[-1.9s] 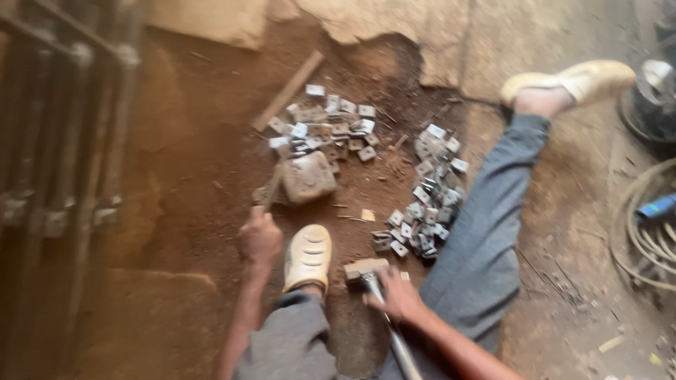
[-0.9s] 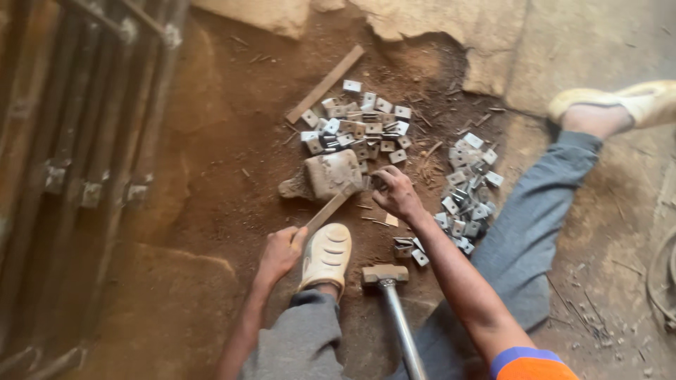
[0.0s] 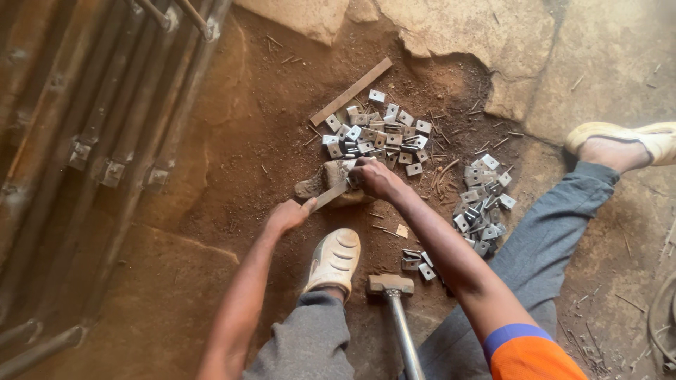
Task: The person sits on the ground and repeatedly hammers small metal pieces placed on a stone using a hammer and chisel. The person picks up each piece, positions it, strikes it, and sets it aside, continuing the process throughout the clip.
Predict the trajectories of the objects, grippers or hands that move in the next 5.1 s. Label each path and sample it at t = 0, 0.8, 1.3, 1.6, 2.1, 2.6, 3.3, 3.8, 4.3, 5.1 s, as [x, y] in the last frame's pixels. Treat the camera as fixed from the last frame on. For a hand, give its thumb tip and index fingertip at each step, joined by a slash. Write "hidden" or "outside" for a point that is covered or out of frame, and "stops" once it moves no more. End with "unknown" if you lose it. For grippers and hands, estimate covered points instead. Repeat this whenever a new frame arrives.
sledgehammer with metal handle: [400, 321] [406, 300] [475, 186] [416, 175] [380, 200] [413, 190] [378, 204] [397, 188] [419, 177] [393, 326]
flat metal bar chisel: [330, 196] [331, 198] [331, 194] [333, 192] [332, 193] [332, 194] [330, 194] [332, 194] [333, 191] [336, 175]
small metal bracket with hole: [353, 177] [349, 179] [349, 179] [349, 179] [349, 179] [349, 179] [349, 179] [349, 179] [349, 179] [359, 154]
left hand: [315, 200]/[300, 221] [318, 203]/[304, 215] [318, 201]/[307, 219] [321, 201]/[306, 213] [322, 198]/[306, 211] [321, 199]/[305, 212] [319, 198]/[304, 212] [322, 198]/[305, 211] [321, 199]/[306, 212] [314, 204]/[312, 202]
right hand: [356, 179]/[349, 178] [393, 307]/[399, 302] [412, 167]/[420, 165] [398, 196]/[413, 182] [386, 198]/[384, 188] [385, 193]/[398, 183] [379, 205]/[385, 198] [386, 197]/[387, 195] [391, 191]/[409, 176] [390, 331]/[399, 303]

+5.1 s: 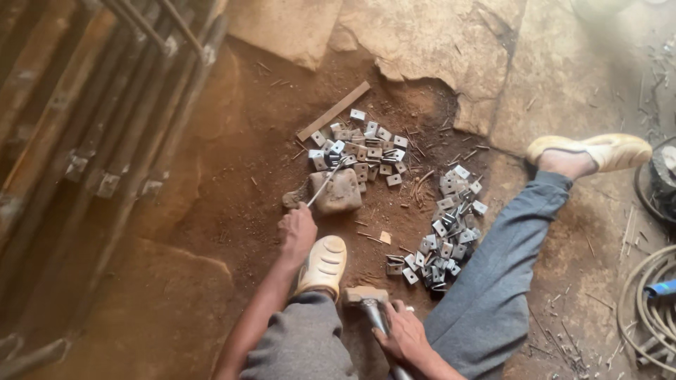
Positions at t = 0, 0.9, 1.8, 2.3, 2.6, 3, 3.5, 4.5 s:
sledgehammer with metal handle: [380, 327] [385, 329] [385, 329] [385, 329] [385, 329] [386, 325] [535, 189] [368, 203]
flat metal bar chisel: [323, 185] [313, 194] [320, 211] [322, 210] [324, 207] stops
small metal bracket with hole: [394, 266] [402, 264] [364, 180] [347, 186] stops
left hand: [303, 212]/[302, 210] [296, 225]/[305, 219] [301, 220]/[296, 232] [307, 214]/[297, 231] [310, 210]/[292, 223] [315, 209]/[297, 223] [314, 209]/[299, 222] [316, 205]/[301, 219]
right hand: [378, 333]/[385, 305] [395, 263]/[403, 257] [360, 184]/[359, 187] [345, 192]/[343, 193] [362, 208]/[362, 197] [374, 326]/[375, 325] [460, 208]/[471, 207] [370, 205]/[371, 191]

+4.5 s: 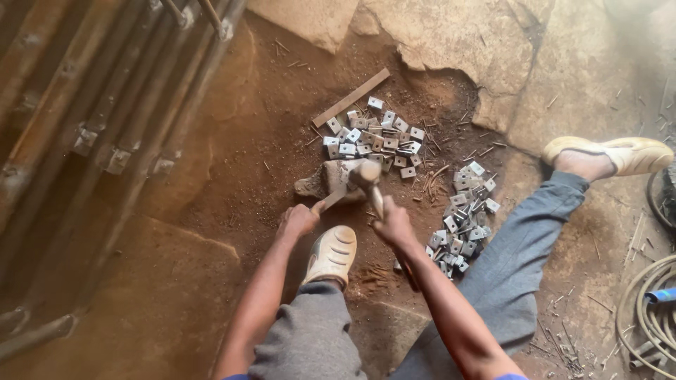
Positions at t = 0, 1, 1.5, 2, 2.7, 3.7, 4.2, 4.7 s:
sledgehammer with metal handle: [378, 205] [439, 176] [429, 175] [415, 194] [412, 186] [391, 317] [392, 321] [393, 324]
flat metal bar chisel: [331, 199] [334, 201] [333, 199] [334, 201] [336, 201] [339, 180] [336, 188] [323, 197]
small metal bracket with hole: [356, 185] [356, 185] [356, 185] [356, 185] [356, 185] [366, 156] hidden hidden
left hand: [324, 202]/[308, 215] [325, 203]/[309, 216] [323, 203]/[306, 214] [325, 203]/[307, 214] [326, 204]/[310, 216] [318, 207]/[317, 207] [322, 209]/[319, 207] [311, 224]/[321, 216]
right hand: [379, 206]/[381, 192] [408, 190]/[421, 189] [408, 199]/[426, 186] [403, 211]/[414, 190] [397, 202]/[412, 190] [378, 326]/[388, 297] [384, 308]/[393, 289] [409, 265]/[408, 257]

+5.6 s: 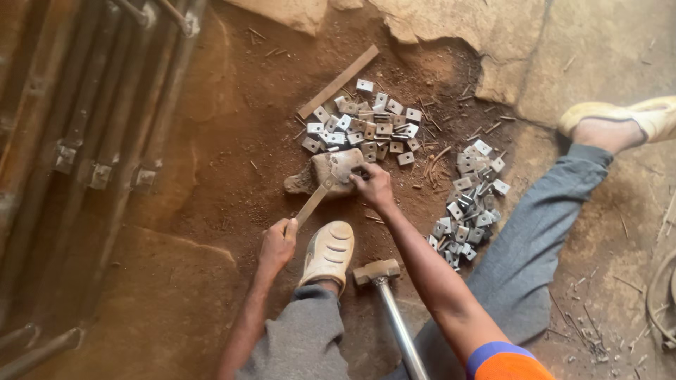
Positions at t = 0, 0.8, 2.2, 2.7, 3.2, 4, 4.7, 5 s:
sledgehammer with metal handle: [393, 311] [393, 311] [369, 191] [435, 162] [428, 155] [380, 191] [390, 179] [400, 174]
flat metal bar chisel: [312, 204] [326, 189] stops
small metal bracket with hole: [359, 173] [346, 174] hidden [339, 174] stops
left hand: [294, 220]/[293, 229] [310, 194]/[301, 204] [314, 190]/[302, 205] stops
right hand: [354, 177]/[355, 170] [342, 185]/[338, 174] [362, 198]/[368, 177] [392, 163]/[409, 149] [395, 171]/[413, 161] [375, 189]/[377, 181] [382, 194]/[390, 177] [381, 188]/[413, 175]

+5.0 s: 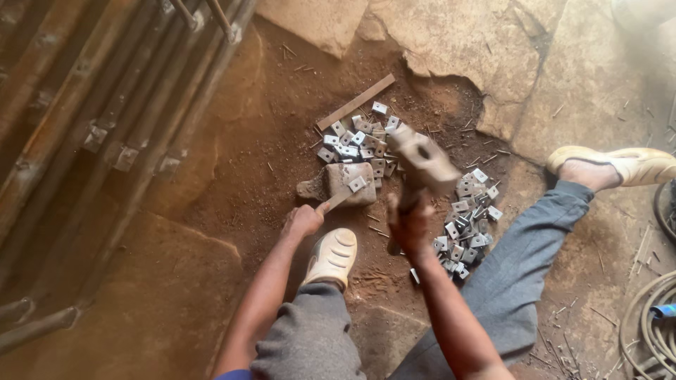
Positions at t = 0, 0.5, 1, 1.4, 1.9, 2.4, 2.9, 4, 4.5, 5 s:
sledgehammer with metal handle: [413, 187] [399, 294] [393, 318] [394, 326] [394, 326] [394, 326] [394, 326] [394, 326] [392, 319] [492, 207]
flat metal bar chisel: [336, 199] [335, 191] [329, 178] [324, 189] [323, 192] [320, 199] [318, 207] [335, 203] stops
small metal bracket with hole: hidden hidden hidden [440, 262] [438, 254] [443, 222] [369, 187] [356, 189] stops
left hand: [327, 203]/[312, 215] [324, 204]/[317, 209] [317, 197]/[315, 198] [314, 212]/[311, 212] [310, 218]/[309, 218] [307, 222]/[304, 219] [301, 229]/[297, 233] [319, 209]/[306, 228] [324, 204]/[306, 216] [324, 204]/[309, 217]
right hand: [392, 201]/[423, 190] [391, 307]/[394, 280] [379, 316]/[390, 289] [434, 265]/[440, 257] [433, 254]/[439, 250] [429, 222]/[439, 215] [359, 194]/[360, 182] [355, 194]/[350, 190] [373, 311]/[387, 310] [440, 231]/[448, 224]

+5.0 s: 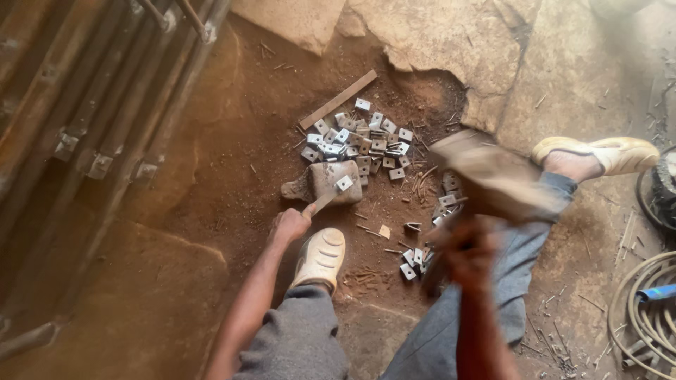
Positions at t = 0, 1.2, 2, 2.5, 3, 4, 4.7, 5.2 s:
sledgehammer with metal handle: [475, 206] [387, 200] [411, 178] [383, 197] [377, 235] [386, 318] stops
flat metal bar chisel: [322, 199] [324, 204] [326, 202] [326, 201] [327, 198] [306, 194] [311, 208] [305, 205]
small metal bracket with hole: [413, 227] [413, 227] [413, 227] [413, 227] [413, 227] [413, 227] [379, 204] [358, 185]
left hand: [313, 205]/[299, 219] [318, 206]/[302, 219] [317, 206]/[301, 218] [316, 205]/[300, 217] [319, 202]/[303, 214] [296, 218]/[295, 214] [288, 236]/[293, 228] [283, 232]/[284, 230]
right hand: [427, 230]/[435, 222] [377, 212]/[385, 199] [390, 198]/[411, 183] [380, 214]/[385, 197] [373, 250]/[379, 231] [399, 256]/[412, 243] [378, 206]/[375, 196] [351, 186]/[350, 192]

